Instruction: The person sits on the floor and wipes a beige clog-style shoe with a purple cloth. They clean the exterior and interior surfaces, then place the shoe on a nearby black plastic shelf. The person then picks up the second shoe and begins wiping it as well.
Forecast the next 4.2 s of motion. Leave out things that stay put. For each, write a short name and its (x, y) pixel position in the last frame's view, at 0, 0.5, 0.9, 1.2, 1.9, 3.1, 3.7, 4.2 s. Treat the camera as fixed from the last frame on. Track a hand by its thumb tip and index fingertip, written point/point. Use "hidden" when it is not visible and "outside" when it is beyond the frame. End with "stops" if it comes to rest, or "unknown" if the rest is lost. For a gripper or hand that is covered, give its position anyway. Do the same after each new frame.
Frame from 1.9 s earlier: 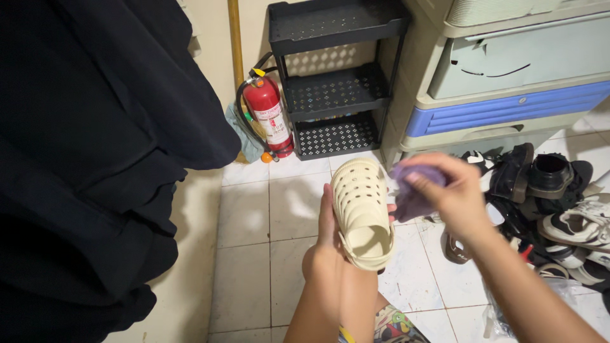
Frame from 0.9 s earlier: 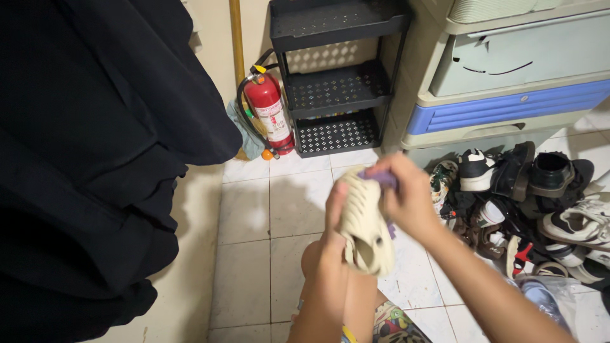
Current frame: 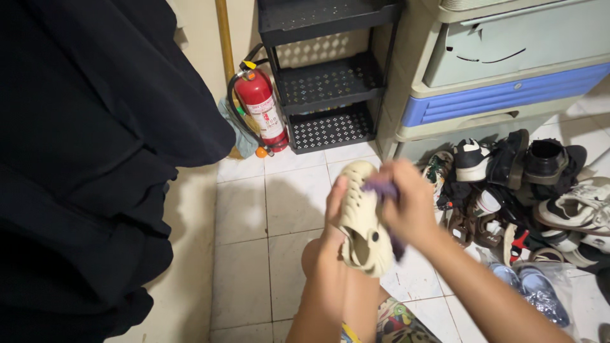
beige clog shoe: (364, 218) (360, 205) (372, 205) (369, 207) (353, 197) (349, 194) (344, 202) (353, 200)
purple cloth: (387, 198) (365, 222) (380, 211) (402, 245) (383, 208) (407, 234) (357, 183) (374, 196)
left hand: (339, 180)/(363, 170) (337, 174)/(355, 166) (357, 175)/(356, 167) (354, 177)/(341, 170) (358, 183)/(335, 191) (346, 185)/(321, 188) (333, 177)/(320, 187) (344, 172)/(333, 182)
right hand: (388, 189)/(375, 179) (382, 229)/(363, 221) (388, 227)/(374, 212) (402, 243)/(393, 231) (384, 215)/(381, 201) (408, 211)/(400, 201) (357, 188)/(351, 169) (382, 209)/(378, 196)

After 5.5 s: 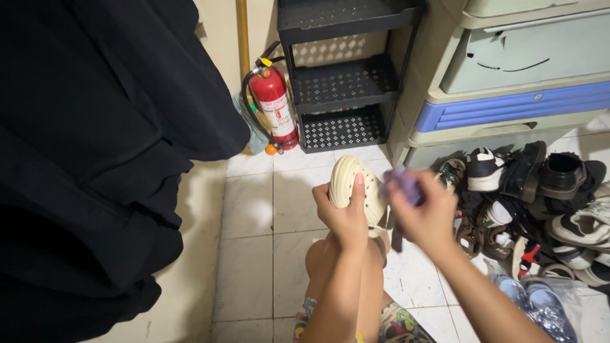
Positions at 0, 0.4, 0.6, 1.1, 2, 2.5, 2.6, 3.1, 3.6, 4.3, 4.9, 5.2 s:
beige clog shoe: (358, 194) (360, 196) (364, 197) (353, 180) (387, 186) (390, 180) (391, 180) (396, 182) (371, 175) (378, 176) (371, 184) (378, 191)
purple cloth: (403, 192) (405, 199) (406, 201) (417, 213) (414, 172) (419, 170) (425, 164) (453, 156) (441, 190) (375, 205) (436, 158) (409, 159)
left hand: (358, 178)/(339, 186) (358, 179)/(339, 187) (359, 181)/(339, 188) (343, 185)/(321, 183) (377, 205)/(360, 173) (392, 208)/(390, 177) (392, 209)/(392, 177) (394, 216)/(398, 181) (354, 197)/(371, 174) (356, 188)/(364, 171) (353, 195)/(376, 179) (350, 197)/(386, 180)
right hand: (390, 187)/(401, 178) (391, 197)/(402, 185) (397, 187)/(411, 176) (446, 187)/(436, 184) (393, 165)/(414, 166) (405, 163)/(423, 156) (407, 157)/(428, 153) (444, 137)/(450, 138) (479, 131)/(445, 146) (361, 214)/(376, 199) (420, 148)/(433, 162) (397, 150)/(416, 160)

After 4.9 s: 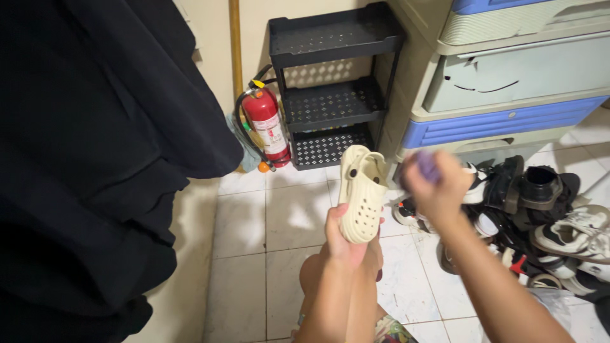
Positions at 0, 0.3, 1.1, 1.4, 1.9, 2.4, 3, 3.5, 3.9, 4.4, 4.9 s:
beige clog shoe: (362, 194) (368, 202) (358, 203) (345, 197) (344, 196) (348, 191) (359, 197) (366, 199) (353, 196) (359, 199) (346, 193)
purple cloth: (422, 170) (397, 171) (424, 160) (421, 165) (426, 193) (465, 184) (393, 218) (390, 209) (389, 212) (395, 206) (367, 213)
left hand: (344, 206)/(367, 189) (342, 207)/(376, 191) (328, 204)/(370, 188) (315, 203)/(356, 184) (316, 200)/(355, 183) (321, 201)/(351, 174) (333, 205)/(357, 182) (344, 198)/(368, 191) (331, 198)/(351, 182) (336, 204)/(353, 183) (325, 200)/(338, 180)
right hand: (407, 160)/(420, 173) (385, 162)/(404, 171) (414, 146)/(426, 149) (446, 160)/(436, 147) (451, 165)/(446, 166) (461, 184)/(466, 185) (403, 221)/(402, 210) (392, 176)/(395, 174) (394, 202)/(397, 195) (404, 184)/(410, 173) (375, 225)/(368, 215)

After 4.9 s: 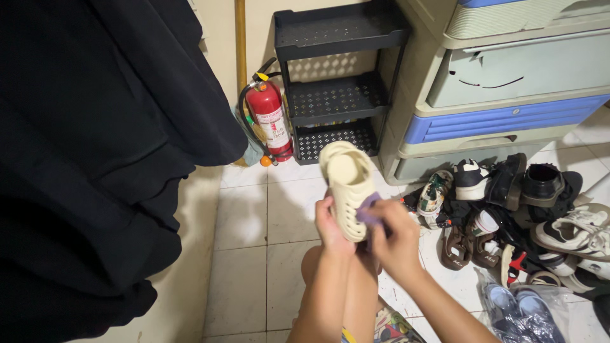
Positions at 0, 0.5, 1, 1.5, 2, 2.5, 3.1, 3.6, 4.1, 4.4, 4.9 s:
beige clog shoe: (348, 191) (351, 191) (355, 192) (371, 195) (367, 197) (366, 195) (358, 199) (350, 200) (353, 199) stops
purple cloth: (370, 211) (372, 214) (399, 189) (405, 187) (386, 209) (380, 198) (379, 201) (387, 209) (392, 207) (404, 205) (391, 211)
left hand: (327, 197)/(340, 177) (323, 192)/(349, 179) (337, 187)/(354, 172) (358, 192)/(364, 177) (354, 188)/(363, 172) (353, 185)/(366, 175) (336, 193)/(350, 178) (327, 196)/(351, 180) (327, 190)/(358, 176) (324, 187)/(357, 173) (313, 195)/(346, 178)
right hand: (377, 222)/(371, 213) (362, 233)/(360, 222) (410, 181)/(412, 173) (412, 165)/(414, 160) (393, 184)/(393, 179) (387, 195)/(387, 192) (382, 197)/(384, 194) (391, 204)/(394, 197) (395, 181)/(398, 180) (425, 181)/(425, 179) (386, 222)/(397, 201)

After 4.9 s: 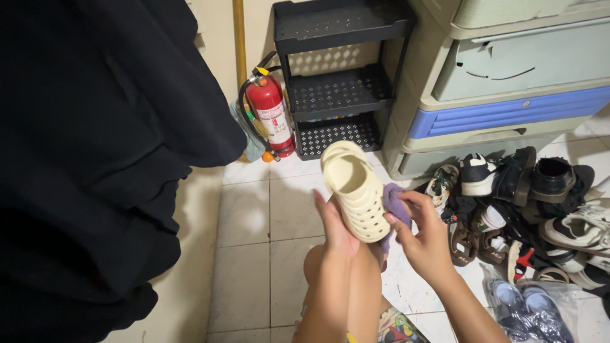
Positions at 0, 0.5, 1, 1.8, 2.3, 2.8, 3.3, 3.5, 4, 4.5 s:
beige clog shoe: (356, 191) (359, 197) (371, 194) (381, 207) (390, 223) (400, 230) (402, 223) (402, 221) (409, 216) (400, 199)
purple cloth: (396, 208) (387, 202) (414, 219) (414, 188) (409, 183) (416, 201) (413, 192) (415, 188) (472, 195) (427, 213)
left hand: (316, 192)/(350, 174) (342, 188)/(365, 179) (343, 181)/(368, 175) (359, 198)/(384, 192) (375, 208)/(383, 204) (396, 221)/(386, 200) (395, 213)/(386, 197) (396, 216)/(386, 189) (394, 217)/(391, 197) (389, 214)/(382, 181)
right hand: (391, 219)/(401, 198) (394, 227)/(389, 210) (428, 228)/(434, 215) (412, 194)/(423, 180) (407, 180)/(410, 175) (411, 209)/(403, 194) (431, 203)/(417, 189) (448, 203)/(437, 192) (524, 170)/(530, 171) (419, 235)/(420, 220)

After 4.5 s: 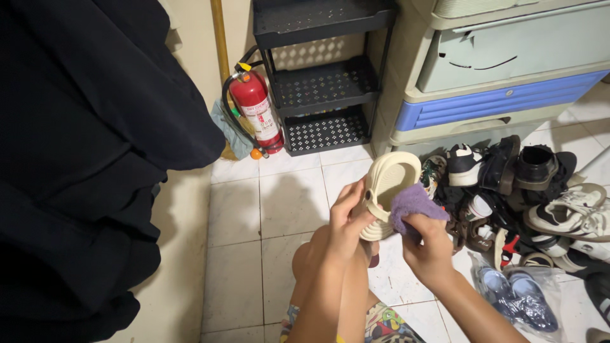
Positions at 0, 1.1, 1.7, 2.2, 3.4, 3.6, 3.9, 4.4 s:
beige clog shoe: (388, 194) (339, 203) (345, 198) (331, 205) (314, 196) (304, 199) stops
purple cloth: (416, 208) (376, 209) (372, 262) (355, 218) (344, 188) (329, 204) (361, 198) (331, 200)
left hand: (376, 210)/(370, 177) (292, 188)/(329, 169) (329, 186)/(343, 170) (293, 193)/(325, 175) (281, 194)/(307, 170) (264, 200)/(299, 172) (257, 205)/(289, 172) (266, 204)/(300, 174)
right hand: (408, 230)/(408, 215) (379, 233)/(384, 210) (324, 244)/(324, 195) (333, 258)/(338, 228) (328, 212)/(321, 197) (319, 224)/(310, 211) (400, 164)/(373, 155) (339, 210)/(349, 201)

